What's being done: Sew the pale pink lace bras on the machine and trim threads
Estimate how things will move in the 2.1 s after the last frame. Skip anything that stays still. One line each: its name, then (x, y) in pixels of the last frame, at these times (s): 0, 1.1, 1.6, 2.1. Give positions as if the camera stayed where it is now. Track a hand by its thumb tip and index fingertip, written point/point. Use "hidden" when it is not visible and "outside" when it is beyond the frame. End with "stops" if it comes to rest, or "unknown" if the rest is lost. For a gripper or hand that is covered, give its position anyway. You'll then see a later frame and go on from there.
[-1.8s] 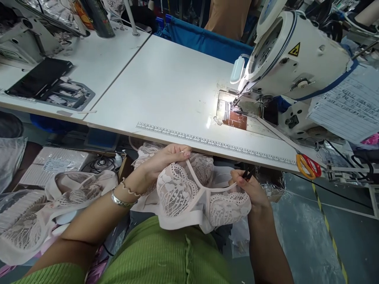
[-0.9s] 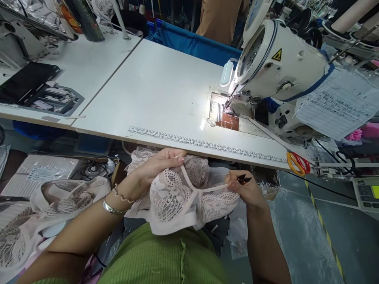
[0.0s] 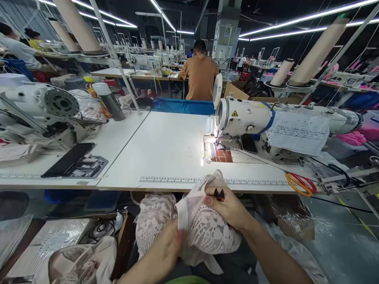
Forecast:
pale pink lace bra: (206, 221) (186, 188) (197, 165) (205, 169)
red and black thread snips: (219, 194) (249, 163) (249, 163) hidden
left hand: (187, 223)/(197, 220) (166, 181)/(193, 166) (157, 171)/(163, 157) (157, 168)/(169, 155)
right hand: (198, 202)/(216, 208) (200, 218)/(178, 197) (235, 174)/(231, 165) (233, 172)/(229, 163)

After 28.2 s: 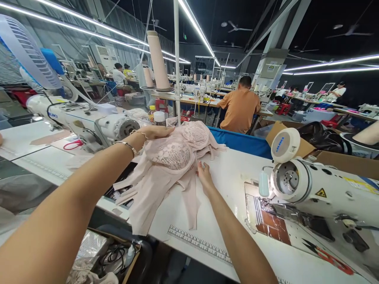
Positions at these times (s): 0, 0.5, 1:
left hand: (177, 131)/(173, 138) (182, 131)/(177, 133) (166, 140)/(158, 134)
right hand: (196, 160)/(198, 160) (171, 145)/(186, 140) (177, 184)/(178, 174)

